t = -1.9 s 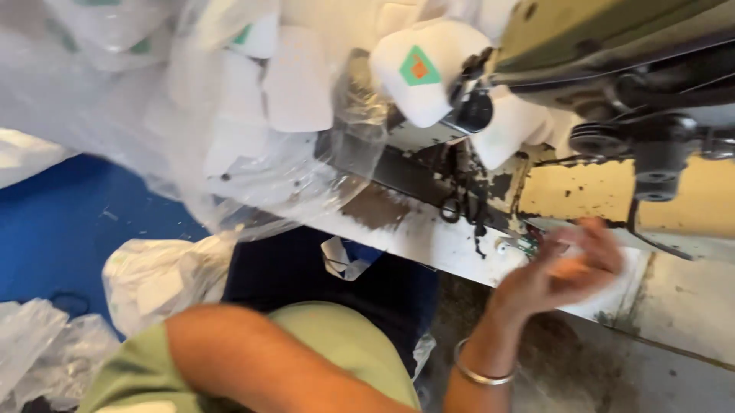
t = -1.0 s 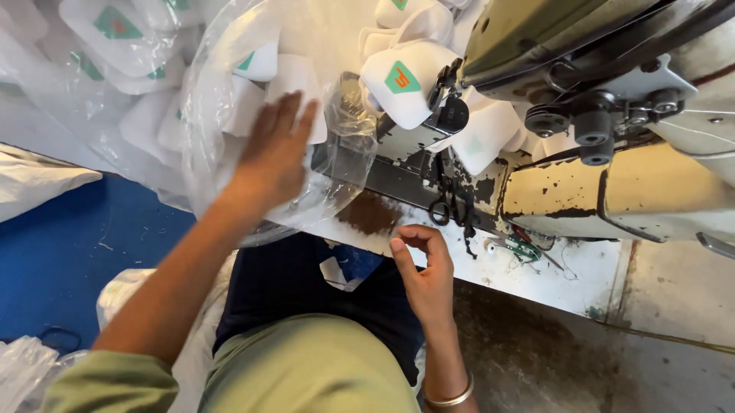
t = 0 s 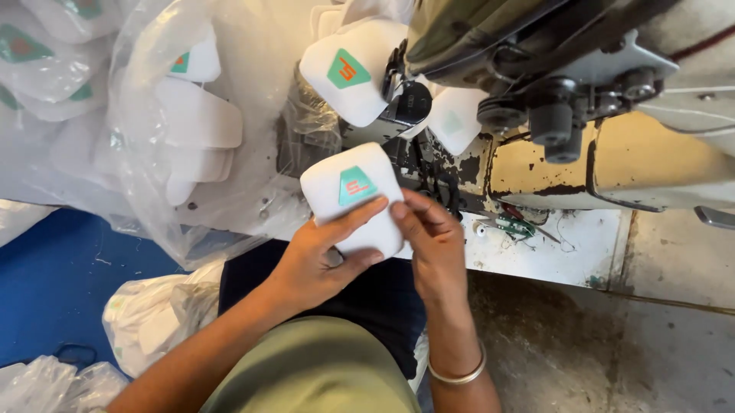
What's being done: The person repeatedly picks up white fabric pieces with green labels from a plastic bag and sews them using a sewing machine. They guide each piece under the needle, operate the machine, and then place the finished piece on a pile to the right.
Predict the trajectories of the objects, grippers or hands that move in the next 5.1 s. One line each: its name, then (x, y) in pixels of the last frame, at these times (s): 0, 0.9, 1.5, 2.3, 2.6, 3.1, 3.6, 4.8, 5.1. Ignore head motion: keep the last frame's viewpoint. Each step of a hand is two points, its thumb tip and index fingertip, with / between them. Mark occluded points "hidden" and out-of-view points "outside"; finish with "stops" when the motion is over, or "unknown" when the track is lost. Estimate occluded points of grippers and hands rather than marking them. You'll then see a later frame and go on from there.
white fabric piece with green label: (354, 201) (346, 91) (355, 43) (338, 106) (338, 83) (360, 63) stops
white fabric piece with green label: (197, 115) (197, 115) (197, 115) (197, 115) (197, 115) (197, 115) (180, 128) (354, 222) (351, 158)
left hand: (374, 253)/(381, 204) (367, 158)/(373, 75) (362, 92)/(387, 9) (358, 153)/(345, 121) (358, 117)/(345, 80) (281, 112)/(271, 67) (169, 173)/(180, 130) (363, 269)/(379, 227) (385, 217)/(378, 144)
right hand: (398, 212)/(395, 193) (646, 192)/(673, 205) (388, 105)/(407, 126) (389, 110)/(413, 131) (414, 127)/(436, 132) (641, 211)/(661, 224) (362, 219)/(376, 207) (396, 231)/(395, 213) (400, 156)/(406, 147)

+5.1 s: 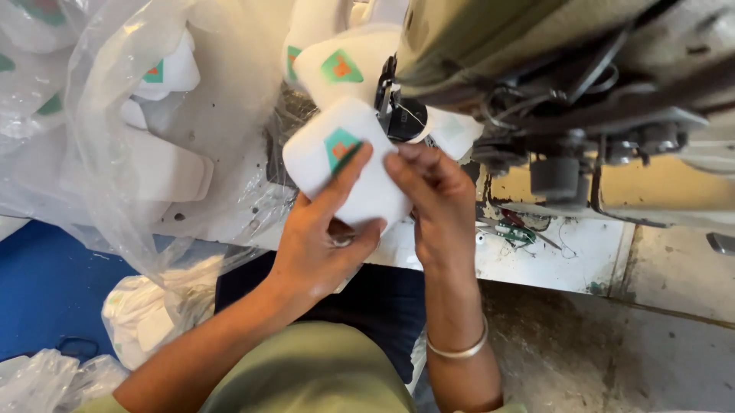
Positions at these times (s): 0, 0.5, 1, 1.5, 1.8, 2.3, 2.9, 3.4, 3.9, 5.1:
white fabric piece with green label: (348, 166) (339, 115) (346, 101) (349, 68) (313, 90) (328, 126) (351, 76) (356, 87) stops
white fabric piece with green label: hidden hidden hidden hidden (162, 161) (162, 161) (162, 161) (154, 178) (300, 275) (347, 120)
left hand: (382, 232)/(373, 157) (351, 176)/(361, 88) (340, 160)/(365, 69) (342, 121)/(375, 44) (323, 116)/(305, 77) (347, 178)/(336, 142) (326, 122)/(322, 72) (176, 202)/(89, 151) (284, 283)/(249, 209) (359, 176)/(371, 85)
right hand: (397, 166)/(404, 156) (696, 203)/outside (474, 172)/(466, 179) (385, 122)/(407, 150) (379, 124)/(404, 150) (375, 136)/(400, 152) (644, 221)/(694, 241) (496, 233)/(529, 228) (331, 284)/(329, 260) (652, 217)/(691, 230)

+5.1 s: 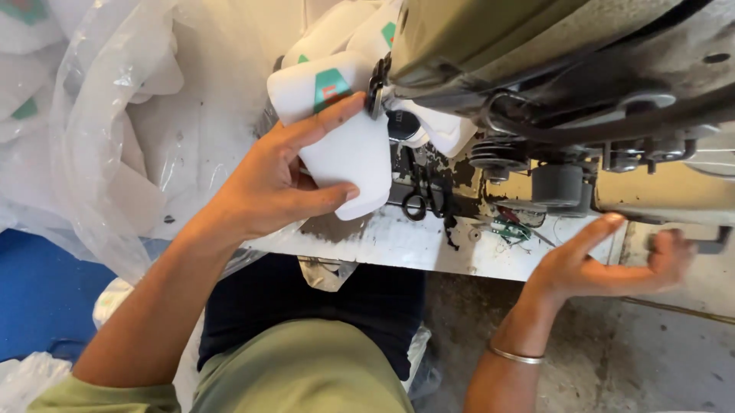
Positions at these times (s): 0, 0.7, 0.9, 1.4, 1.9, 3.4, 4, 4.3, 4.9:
white fabric piece with green label: (335, 135) (346, 91) (338, 90) (309, 138) (327, 108) (349, 79) (349, 79) hidden hidden
white fabric piece with green label: hidden hidden hidden hidden hidden (314, 275) (333, 147) (328, 131) (337, 108)
left hand: (349, 192)/(358, 101) (329, 133)/(374, 52) (335, 129)/(348, 35) (309, 179)/(291, 147) (346, 163)/(340, 122) (303, 327)/(302, 289) (379, 213)/(358, 137) (351, 199)/(349, 115) (332, 169)/(365, 86)
right hand: (637, 222)/(674, 235) (373, 141)/(399, 170) (378, 143)/(397, 172) (369, 148)/(391, 173) (508, 200)/(531, 222) (344, 303)/(336, 291) (392, 161)/(406, 157) (666, 223)/(713, 242) (390, 162)/(395, 172)

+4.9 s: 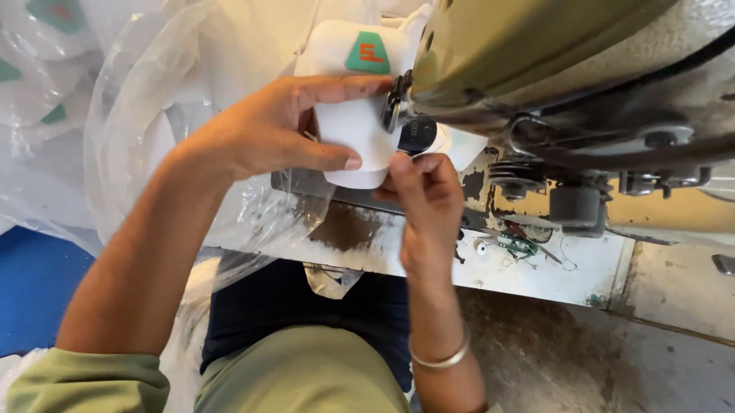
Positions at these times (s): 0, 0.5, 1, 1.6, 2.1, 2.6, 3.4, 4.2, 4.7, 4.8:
white fabric piece with green label: (356, 106) (318, 99) (319, 117) (333, 116) (352, 104) (352, 104) (352, 104) (352, 104) hidden hidden
white fabric piece with green label: hidden hidden hidden hidden hidden (143, 182) (352, 268) (354, 135) (363, 109) (358, 101)
left hand: (354, 165)/(389, 84) (356, 143)/(334, 76) (317, 148)/(297, 113) (360, 177)/(350, 129) (312, 155)/(310, 111) (147, 212)/(128, 185) (367, 323)/(377, 267) (368, 202)/(378, 118) (356, 168)/(393, 80) (355, 153)/(394, 72)
right hand: (410, 160)/(413, 171) (390, 148)/(411, 168) (394, 144)/(412, 169) (407, 166)/(430, 175) (632, 238)/(664, 252) (372, 255)/(381, 241) (394, 268)/(386, 251) (638, 234)/(676, 251) (394, 165)/(406, 177) (389, 156)/(411, 178)

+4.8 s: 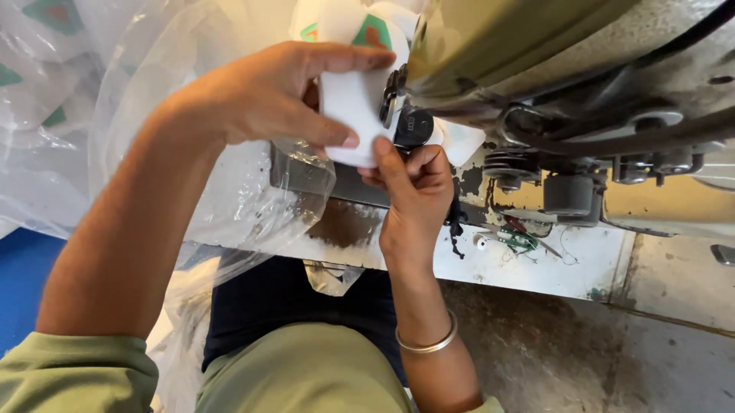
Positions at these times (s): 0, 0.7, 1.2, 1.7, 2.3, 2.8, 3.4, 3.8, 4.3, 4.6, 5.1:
white fabric piece with green label: (356, 89) (316, 117) (345, 121) (353, 98) (353, 98) (353, 98) (353, 98) (353, 98) hidden hidden hidden
white fabric piece with green label: hidden hidden hidden hidden (257, 284) (328, 291) (348, 157) (352, 128) (356, 111) (350, 94) (312, 120)
left hand: (353, 142)/(392, 60) (320, 152)/(301, 113) (371, 179)/(361, 132) (304, 125)/(298, 84) (209, 245)/(207, 231) (338, 318)/(354, 293) (383, 210)/(362, 130) (373, 197)/(376, 110) (353, 168)/(378, 80) (352, 151)/(378, 75) (304, 139)/(279, 96)
right hand: (388, 145)/(410, 168) (394, 141)/(413, 168) (420, 169)/(438, 174) (628, 230)/(647, 243) (359, 260)/(328, 246) (370, 285)/(368, 267) (430, 160)/(456, 171) (648, 234)/(689, 254) (397, 163)/(415, 178) (390, 151)/(411, 176) (387, 150)/(410, 177)

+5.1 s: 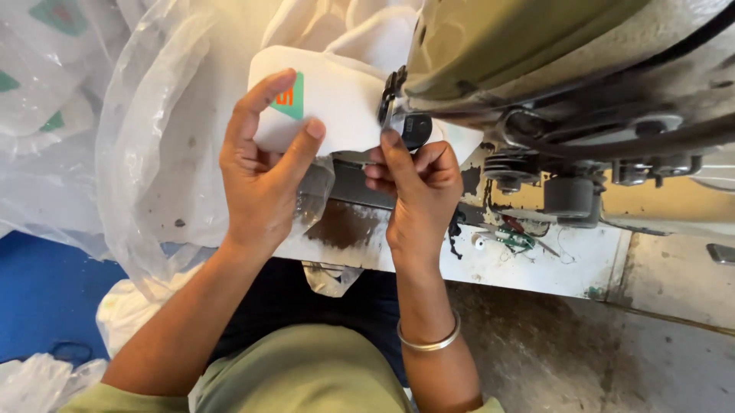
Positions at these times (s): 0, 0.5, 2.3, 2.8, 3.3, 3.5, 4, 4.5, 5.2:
white fabric piece with green label: (319, 103) (348, 125) (374, 105) stops
white fabric piece with green label: hidden hidden hidden (193, 169) (171, 200) (199, 149) (307, 280) (365, 314) (360, 309)
clear plastic bag of fabric pieces: (109, 132) (109, 132) hidden (124, 109) (113, 112) (115, 123) stops
left hand: (310, 124)/(284, 78) (375, 190)/(368, 149) unknown
right hand: (395, 137)/(419, 165) (409, 143)/(431, 166) (244, 255)/(253, 225) (209, 234)/(274, 140) (201, 225)/(243, 133) (223, 179)/(229, 115) (328, 284)/(342, 250) (387, 327)/(397, 285) (399, 327)/(391, 293)

